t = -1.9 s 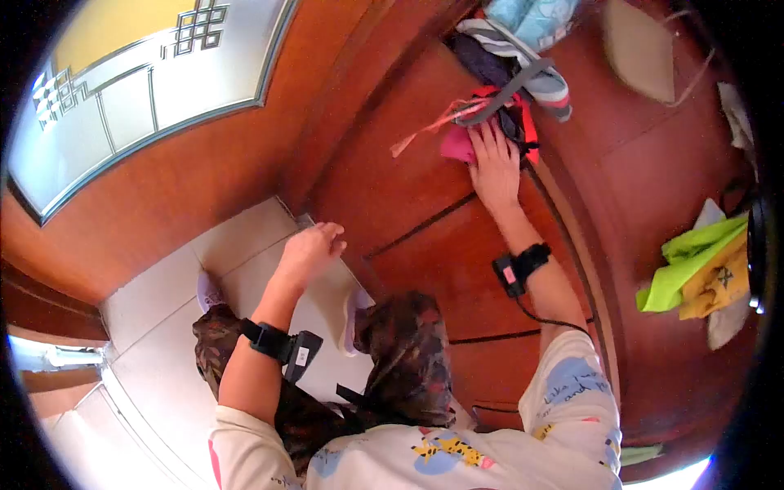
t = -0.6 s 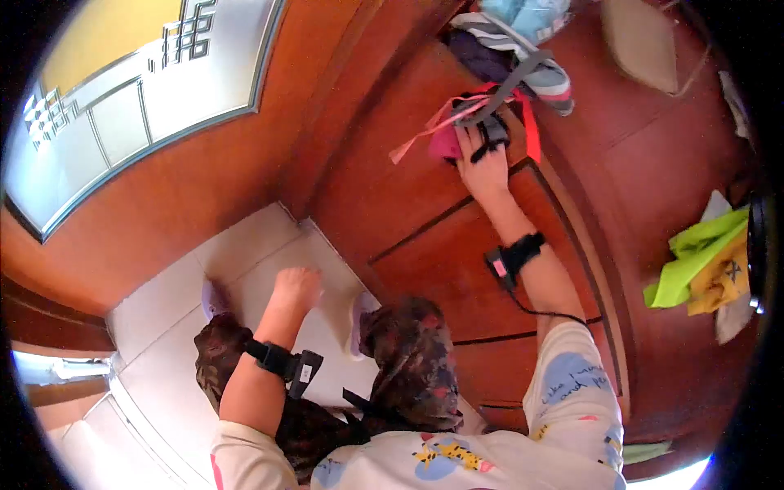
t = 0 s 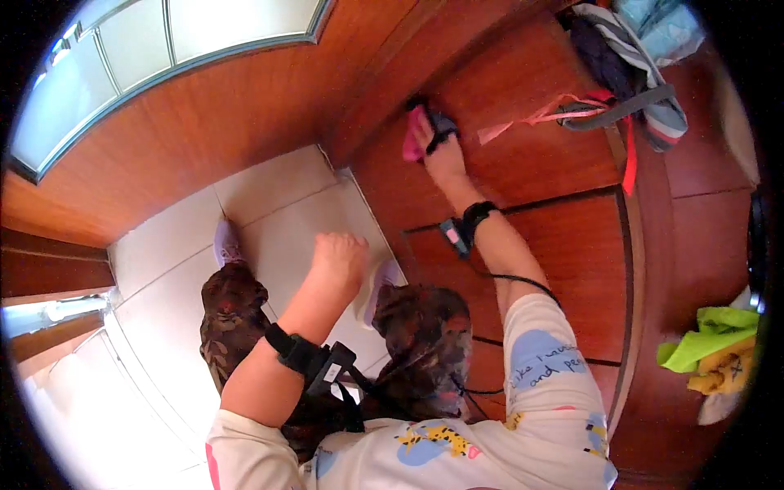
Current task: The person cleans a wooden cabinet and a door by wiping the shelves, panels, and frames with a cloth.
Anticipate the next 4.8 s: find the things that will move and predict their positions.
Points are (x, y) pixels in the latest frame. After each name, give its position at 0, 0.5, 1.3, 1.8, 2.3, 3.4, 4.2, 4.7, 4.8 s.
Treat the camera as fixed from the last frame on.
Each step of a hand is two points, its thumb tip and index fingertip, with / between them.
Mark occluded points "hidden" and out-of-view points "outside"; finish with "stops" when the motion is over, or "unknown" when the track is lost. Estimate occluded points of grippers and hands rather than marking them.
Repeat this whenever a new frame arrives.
pink cleaning cloth with black trim: (424, 130) (537, 143) (551, 164) (434, 182) (393, 154) (365, 162) (360, 191) (371, 190) (364, 181)
left hand: (354, 256)/(353, 250) (350, 268)/(350, 254) (355, 277)/(353, 266) (355, 297)/(355, 281) (358, 305)/(350, 292) (353, 297)/(354, 273) (352, 294)/(355, 266) (362, 304)/(365, 279) (361, 301)/(364, 276)
right hand: (431, 147)/(419, 126) (534, 163)/(542, 124) (558, 184)/(555, 153) (438, 200)/(429, 177) (398, 163)/(393, 147) (368, 172)/(368, 164) (365, 200)/(365, 195) (380, 200)/(379, 198) (371, 189)/(368, 185)

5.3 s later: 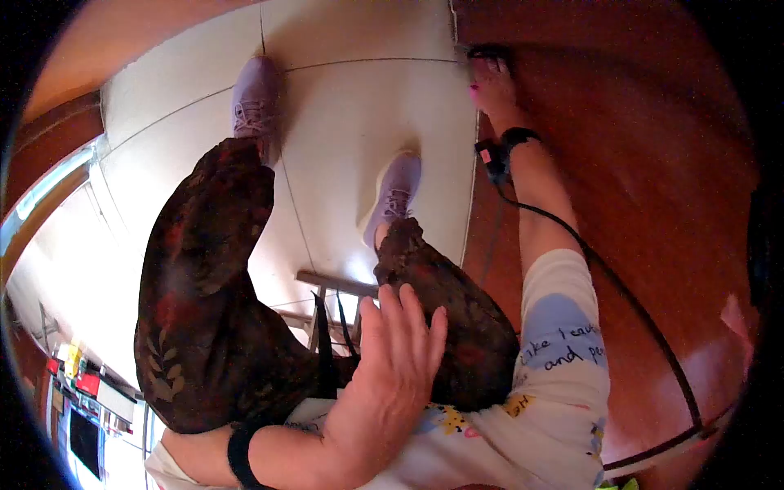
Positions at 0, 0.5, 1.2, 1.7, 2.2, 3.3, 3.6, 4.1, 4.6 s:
pink cleaning cloth with black trim: (485, 64) (480, 155) (503, 108) (562, 164) (530, 137) (487, 148) (477, 172) (503, 266) (519, 377)
left hand: (418, 362)/(435, 308) (396, 365)/(419, 315) (397, 366)/(421, 320) (395, 344)/(419, 303) (399, 349)/(419, 311) (400, 343)/(417, 305) (399, 344)/(414, 306) (404, 335)/(421, 303) (511, 406)/(546, 389)
right hand: (474, 85)/(476, 64) (473, 172)/(476, 153) (505, 126)/(500, 108) (557, 196)/(557, 181) (530, 168)/(530, 158) (489, 161)/(484, 139) (477, 188)/(473, 166) (460, 279)/(460, 265) (525, 390)/(528, 375)

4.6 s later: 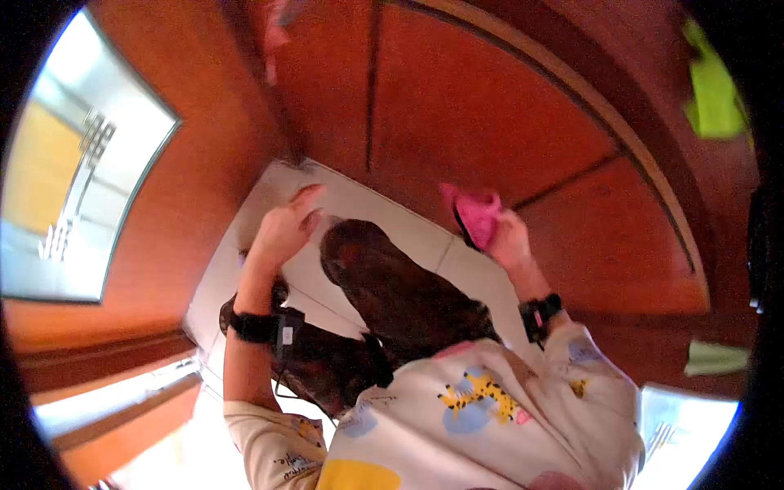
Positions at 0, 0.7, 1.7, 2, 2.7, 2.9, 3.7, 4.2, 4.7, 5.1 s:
pink cleaning cloth with black trim: (474, 214) (512, 246) (618, 295) (744, 292) (682, 160) (672, 146) (694, 157) outside outside (681, 160)
left hand: (324, 213)/(328, 186) (504, 233)/(488, 219) (584, 349)/(612, 340) (506, 308)/(537, 287) (401, 280)/(420, 256) (511, 225)/(537, 203) (439, 39)/outside stops
right hand: (500, 213)/(481, 204) (566, 219)/(523, 201) (624, 312)/(630, 291) (735, 310)/(745, 303) (675, 173)/(680, 145) (677, 178)/(666, 130) (687, 149)/(685, 154) outside outside (683, 188)/(683, 167)

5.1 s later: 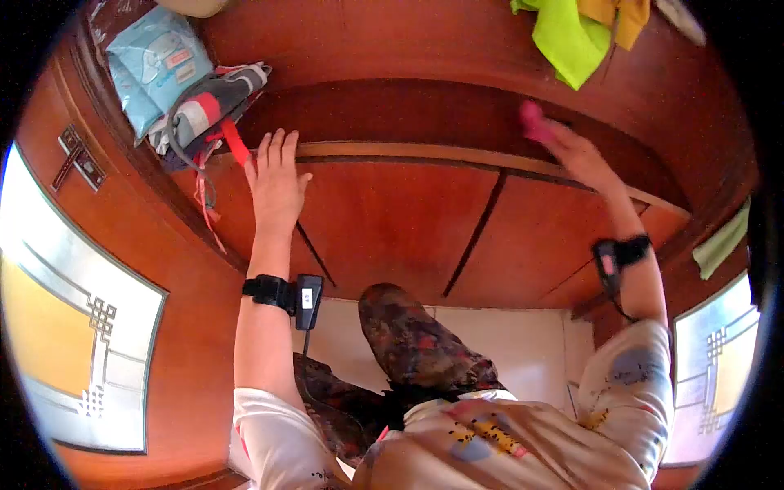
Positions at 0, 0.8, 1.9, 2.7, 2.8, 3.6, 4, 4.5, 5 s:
pink cleaning cloth with black trim: (535, 124) (305, 121) (561, 124) (550, 102) (537, 101) (452, 106) (434, 108) (425, 138) (647, 171)
left hand: (304, 174)/(293, 132) (284, 166)/(287, 135) (293, 179)/(284, 138) (298, 179)/(287, 138) (300, 179)/(288, 138) (298, 177)/(286, 136) (296, 179)/(283, 138) (289, 181)/(280, 139) (289, 179)/(285, 136)
right hand: (550, 143)/(543, 127) (304, 140)/(309, 130) (561, 133)/(559, 121) (538, 113)/(546, 116) (523, 104)/(529, 107) (465, 121)/(458, 109) (436, 117)/(435, 113) (445, 162)/(435, 136) (649, 182)/(649, 173)

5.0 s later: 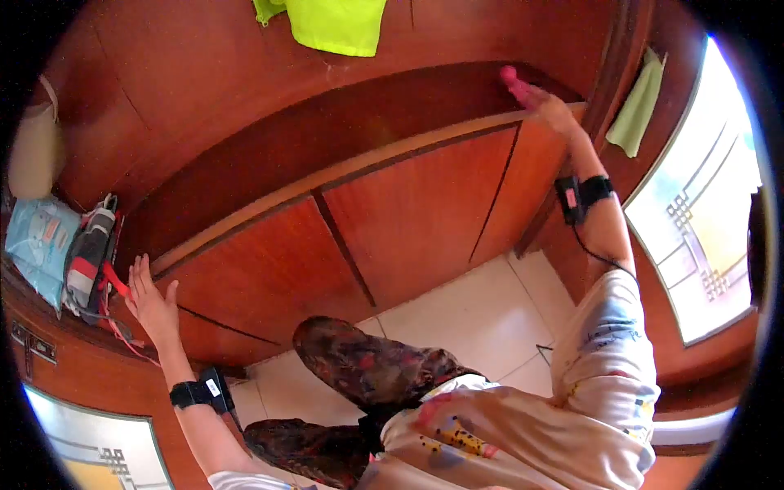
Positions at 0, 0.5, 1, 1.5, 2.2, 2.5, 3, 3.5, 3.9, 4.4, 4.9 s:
pink cleaning cloth with black trim: (519, 88) (467, 91) (174, 247) (211, 439) (186, 452) (200, 481) (186, 453) (138, 374) (51, 367) (38, 366) (35, 366)
left hand: (169, 283)/(145, 253) (174, 280)/(145, 255) (205, 365)/(162, 354) (205, 455)/(212, 441) (183, 463)/(183, 456) outside (176, 459)/(172, 461) (149, 426)/(137, 428) (182, 439)/(174, 440) (173, 445)/(165, 445) (172, 446)/(164, 445)
right hand: (526, 98)/(524, 88) (472, 104)/(466, 89) (181, 255)/(179, 230) (191, 421)/(197, 420) (187, 434)/(184, 427) (190, 448)/(180, 444) (170, 423)/(162, 421) (129, 360)/(127, 371) (49, 371)/(40, 345) unknown

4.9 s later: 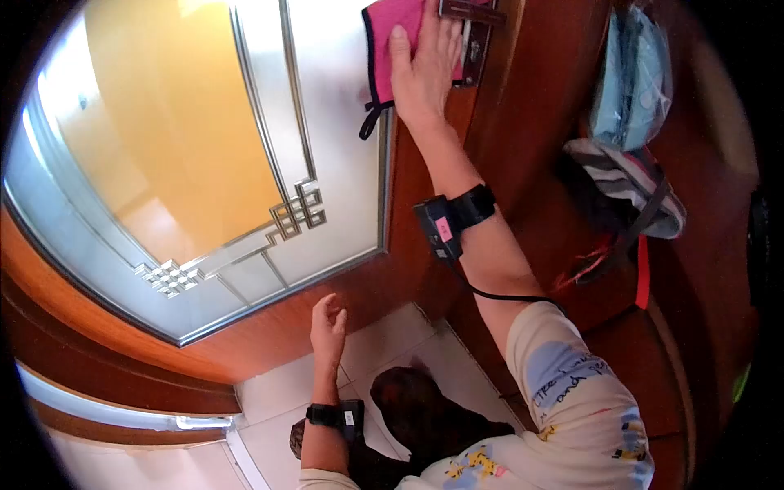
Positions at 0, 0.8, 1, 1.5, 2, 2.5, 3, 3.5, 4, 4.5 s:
pink cleaning cloth with black trim: (404, 47) (438, 156) (430, 177) (420, 219) (405, 208) (398, 265) (409, 252) (350, 290) (372, 282) (411, 275)
right hand: (393, 32)/outside (424, 160)/(454, 138) (420, 174)/(449, 154) (413, 217)/(439, 202) (390, 213)/(417, 200) (401, 256)/(410, 256) (408, 247)/(425, 240) (357, 279)/(350, 276) (385, 272)/(385, 270) (414, 264)/(411, 260)

